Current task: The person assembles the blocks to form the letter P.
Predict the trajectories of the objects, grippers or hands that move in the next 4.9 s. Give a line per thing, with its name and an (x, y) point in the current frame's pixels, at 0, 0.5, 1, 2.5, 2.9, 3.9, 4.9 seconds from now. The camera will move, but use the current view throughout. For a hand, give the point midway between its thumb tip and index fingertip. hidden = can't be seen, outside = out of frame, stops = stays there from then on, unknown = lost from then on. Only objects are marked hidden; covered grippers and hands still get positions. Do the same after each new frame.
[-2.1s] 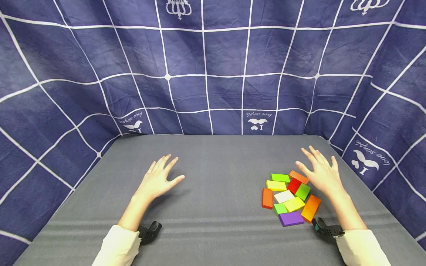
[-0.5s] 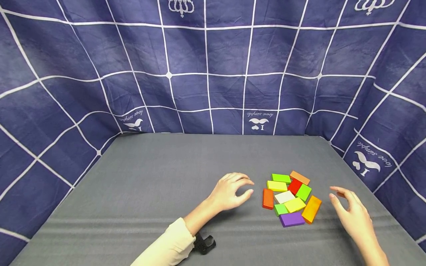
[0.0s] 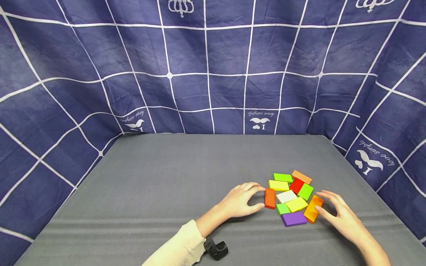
red-orange block: (270, 198) (270, 198) (266, 200) (237, 189) (220, 183) stops
long amber block: (313, 208) (313, 209) (313, 208) (317, 199) (304, 193) (224, 202) (219, 203)
left hand: (263, 200) (268, 209) (264, 211) (237, 192) (219, 188) stops
right hand: (316, 202) (310, 212) (310, 215) (314, 205) (300, 201) (219, 210) (215, 212)

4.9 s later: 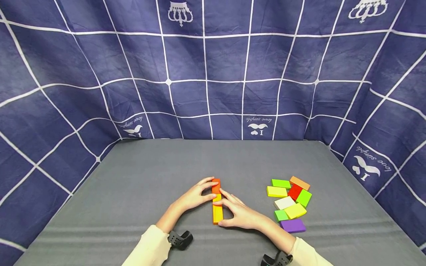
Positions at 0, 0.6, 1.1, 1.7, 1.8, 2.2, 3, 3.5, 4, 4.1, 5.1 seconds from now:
yellow block: (277, 191) (277, 191) (275, 191) (265, 189) (258, 189) (240, 189) (231, 178) (223, 170) (215, 172) stops
left hand: (215, 192) (219, 197) (219, 201) unknown
right hand: (213, 217) (232, 199) (269, 195) (259, 199) (253, 199) (235, 199) (227, 186) (221, 176) (214, 178) stops

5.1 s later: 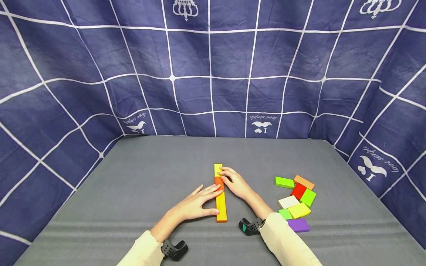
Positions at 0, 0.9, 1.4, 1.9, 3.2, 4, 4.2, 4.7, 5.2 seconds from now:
lime green block: (285, 183) (284, 182) (284, 181) (272, 182) (237, 163) (216, 157) stops
right hand: (217, 176) (256, 168) (277, 186) (267, 192) (236, 168) (215, 166) stops

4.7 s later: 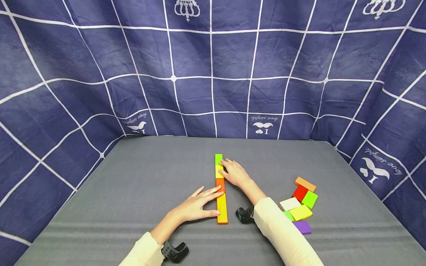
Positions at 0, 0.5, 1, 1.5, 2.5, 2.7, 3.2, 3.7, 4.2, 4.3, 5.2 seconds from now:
red-orange block: (220, 185) (220, 185) (222, 186) (226, 187) (234, 188) stops
long amber block: (222, 208) (222, 208) (223, 209) (228, 210) (236, 212) stops
yellow block: (219, 171) (219, 171) (221, 172) (230, 173) stops
lime green block: (218, 159) (219, 160) (220, 160) (229, 161) stops
light orange block: (306, 184) (306, 184) (306, 184) (306, 184) (306, 184) (306, 184) (301, 182) (296, 180) (268, 179) (263, 178) (254, 178)
right hand: (217, 168) (216, 168) (218, 169) (226, 170) (246, 172) (261, 173) (294, 183) (291, 184) (262, 187) (258, 187) (252, 187)

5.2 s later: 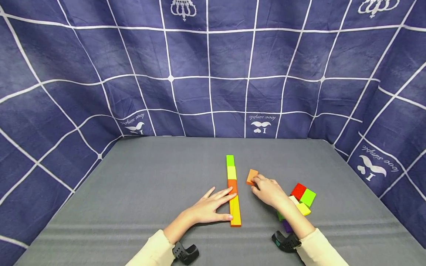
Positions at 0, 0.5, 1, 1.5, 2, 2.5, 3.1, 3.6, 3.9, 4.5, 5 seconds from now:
red-orange block: (232, 187) (232, 187) (232, 187) (232, 187) (232, 187) (232, 189) (234, 195) (235, 201) stops
long amber block: (235, 211) (235, 211) (235, 211) (235, 211) (235, 211) (235, 213) (236, 221) (237, 228) stops
yellow block: (232, 173) (232, 173) (232, 173) (232, 173) (232, 173) (231, 174) (232, 179) (233, 184) stops
lime green block: (230, 160) (230, 160) (230, 160) (230, 160) (230, 160) (230, 162) (231, 166) (231, 170) stops
light orange block: (252, 177) (248, 170) (245, 159) (238, 151) (229, 149) (229, 151) (229, 155) stops
right hand: (250, 187) (246, 181) (244, 168) (238, 158) (229, 157) (229, 159) (229, 164) (229, 167) (229, 168) (238, 167) (260, 175)

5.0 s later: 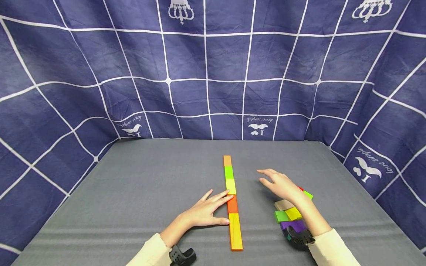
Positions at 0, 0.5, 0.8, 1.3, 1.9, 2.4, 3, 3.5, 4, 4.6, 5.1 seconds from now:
white block: (284, 205) (284, 205) (283, 204) (280, 202) (261, 198) (250, 186) (245, 171) (240, 163) (238, 159) stops
right hand: (258, 177) (278, 199) (282, 206) (279, 205) (260, 204) (249, 191) (243, 174) (240, 165) (237, 163) stops

